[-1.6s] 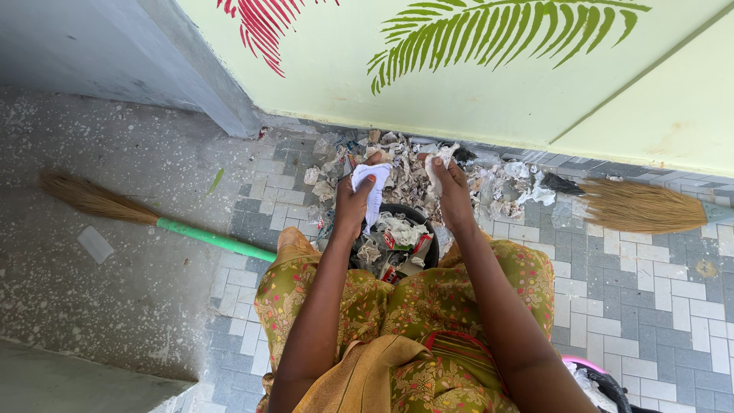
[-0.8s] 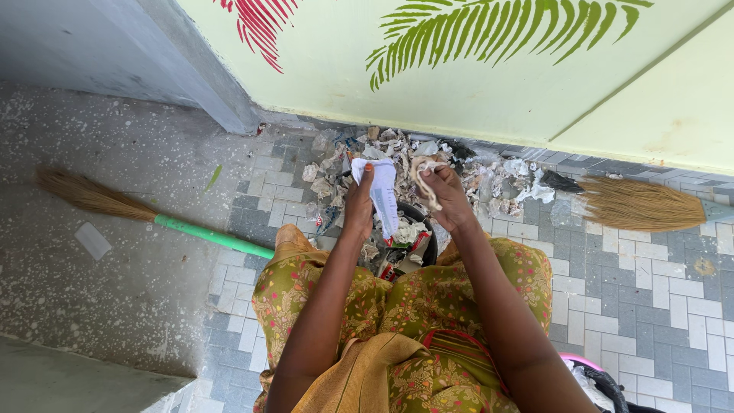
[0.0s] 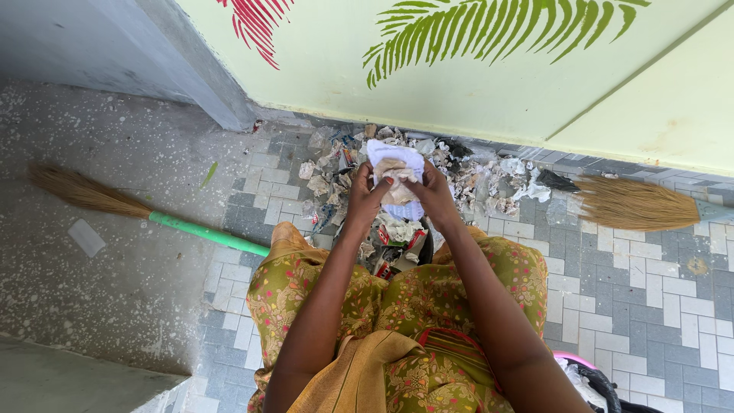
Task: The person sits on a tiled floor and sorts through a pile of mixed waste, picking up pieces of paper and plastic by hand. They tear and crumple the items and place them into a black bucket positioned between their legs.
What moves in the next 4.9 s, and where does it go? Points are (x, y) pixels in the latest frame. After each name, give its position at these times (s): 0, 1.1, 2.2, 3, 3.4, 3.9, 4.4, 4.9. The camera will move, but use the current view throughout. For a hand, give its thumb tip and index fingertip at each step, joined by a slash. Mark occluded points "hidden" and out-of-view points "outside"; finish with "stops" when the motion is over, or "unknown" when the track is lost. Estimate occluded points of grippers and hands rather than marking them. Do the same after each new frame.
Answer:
white paper sheet: (396, 166) (384, 170) (370, 168) (386, 178) (387, 180) (398, 177) (389, 177) (393, 183)
left hand: (390, 182)/(384, 165) (384, 174)/(382, 165) (363, 164)/(347, 153) (384, 174)/(376, 158) (381, 183)/(387, 181) (387, 179)/(381, 172) (392, 181)/(400, 169) (396, 186)/(401, 195)
right hand: (401, 180)/(400, 159) (397, 179)/(389, 181) (418, 167)/(423, 164) (399, 180)/(398, 173) (397, 183)/(392, 169) (408, 175)/(406, 163) (398, 182)/(396, 175) (394, 195)/(379, 174)

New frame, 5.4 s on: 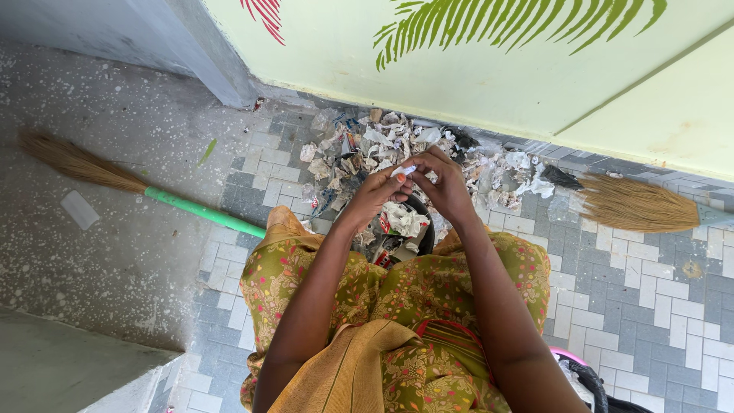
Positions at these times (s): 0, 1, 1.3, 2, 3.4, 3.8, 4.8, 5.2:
right hand: (411, 176)/(406, 164) (408, 172)/(408, 181) (414, 163)/(413, 170) (421, 161)/(417, 186) (410, 167)/(405, 183) (408, 169)/(404, 180) (402, 174)/(404, 181) (401, 176)/(402, 178)

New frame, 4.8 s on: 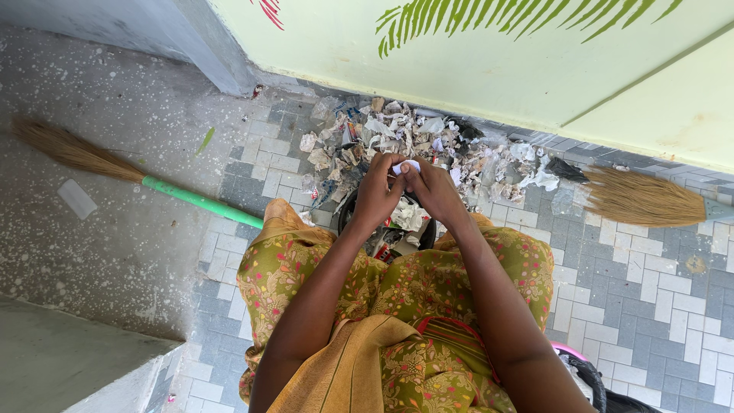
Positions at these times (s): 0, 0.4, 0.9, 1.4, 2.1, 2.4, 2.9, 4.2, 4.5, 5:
left hand: (406, 173)/(403, 160) (404, 176)/(402, 162) (404, 176)/(403, 162) (403, 175)/(403, 163) (404, 175)/(403, 164) (403, 176)/(403, 164) (403, 178)/(402, 165) (400, 183)/(401, 168) stops
right hand: (405, 165)/(407, 171) (404, 167)/(404, 168) (403, 170)/(405, 168) (403, 172)/(410, 173) (401, 172)/(409, 173) (402, 172)/(409, 174) (402, 174)/(411, 175) (401, 179)/(409, 178) stops

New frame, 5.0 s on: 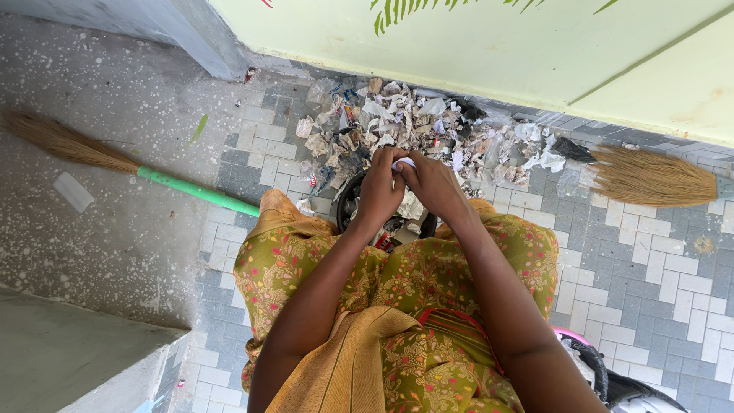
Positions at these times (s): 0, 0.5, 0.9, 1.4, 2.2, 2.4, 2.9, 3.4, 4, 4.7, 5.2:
white paper sheet: (404, 162) (403, 163) (403, 163) (403, 165) (404, 168) (403, 168) (404, 171) (403, 173) (402, 175) (402, 167) (380, 149)
left hand: (400, 171)/(401, 154) (400, 171)/(400, 155) (400, 173)/(400, 156) (401, 173)/(401, 156) (400, 175)/(401, 158) (400, 177)/(402, 159) (400, 180)/(400, 159) (401, 183)/(400, 162) (400, 187)/(403, 162) (411, 184)/(418, 148) (387, 155)/(383, 125)
right hand: (403, 165)/(411, 166) (402, 165)/(411, 166) (403, 166)/(410, 167) (402, 168)/(410, 167) (403, 171)/(407, 167) (402, 171)/(409, 169) (401, 173)/(410, 172) (402, 176)/(410, 174) (399, 180)/(406, 172) (402, 171)/(404, 175) (399, 170)/(394, 192)

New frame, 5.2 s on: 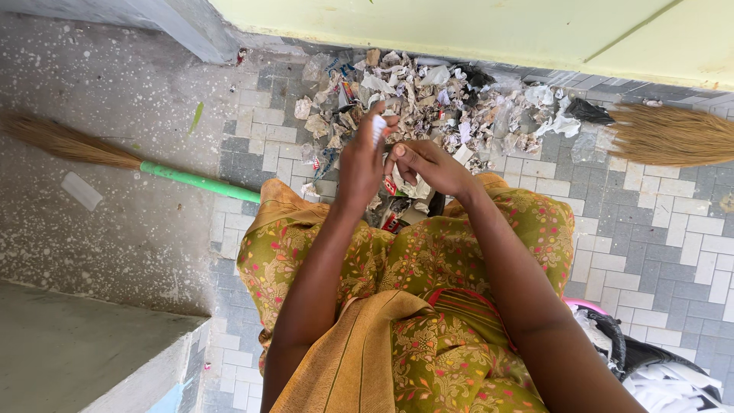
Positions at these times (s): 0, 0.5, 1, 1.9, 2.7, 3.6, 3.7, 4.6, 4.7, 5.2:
white paper sheet: (377, 127) (379, 135) (384, 142) hidden hidden hidden hidden hidden hidden hidden
left hand: (386, 134)/(379, 101) (373, 127)/(381, 143) (393, 140)/(387, 147) (472, 174)/(461, 163) (393, 219)/(386, 196) (380, 213)/(377, 192) (381, 212)/(378, 192) (374, 212)/(370, 195) stops
right hand: (399, 149)/(396, 172) (406, 128)/(398, 144) (387, 168)/(387, 131) (411, 181)/(419, 169) (458, 139)/(461, 136) (449, 167)/(458, 161) (445, 161)/(450, 155) (419, 117)/(419, 111) (415, 120)/(413, 126) (482, 124)/(484, 122)

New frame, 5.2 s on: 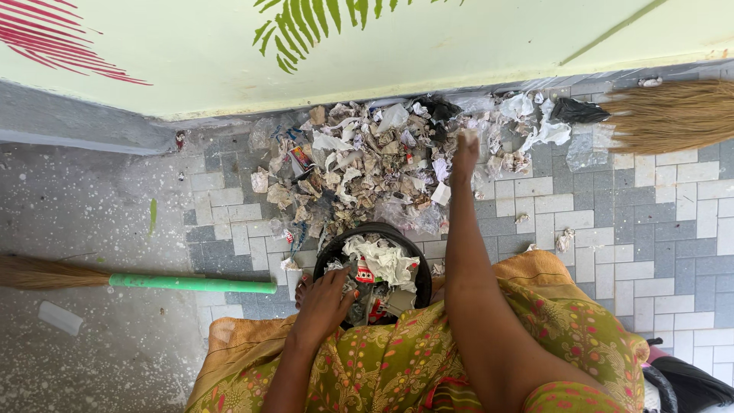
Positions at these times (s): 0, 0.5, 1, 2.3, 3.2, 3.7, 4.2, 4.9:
clump of crumpled paper scraps: (468, 135) (378, 135) hidden hidden hidden hidden hidden hidden
crumpled clear plastic piece: hidden hidden hidden (279, 137) (279, 137) (279, 137) (268, 162) (267, 241)
left hand: (352, 292)/(345, 268) (350, 295)/(345, 270) (351, 296)/(344, 271) (333, 294)/(321, 267) (326, 280)/(309, 255) (340, 292)/(329, 265) (313, 267)/(276, 245) (280, 238)/(292, 246)
right hand: (459, 136)/(460, 132) (393, 145)/(385, 121) (483, 152)/(489, 138) (454, 135)/(464, 125) (313, 132)/(298, 125) (327, 153)/(314, 141) (285, 150)/(280, 149) (351, 209)/(323, 206)

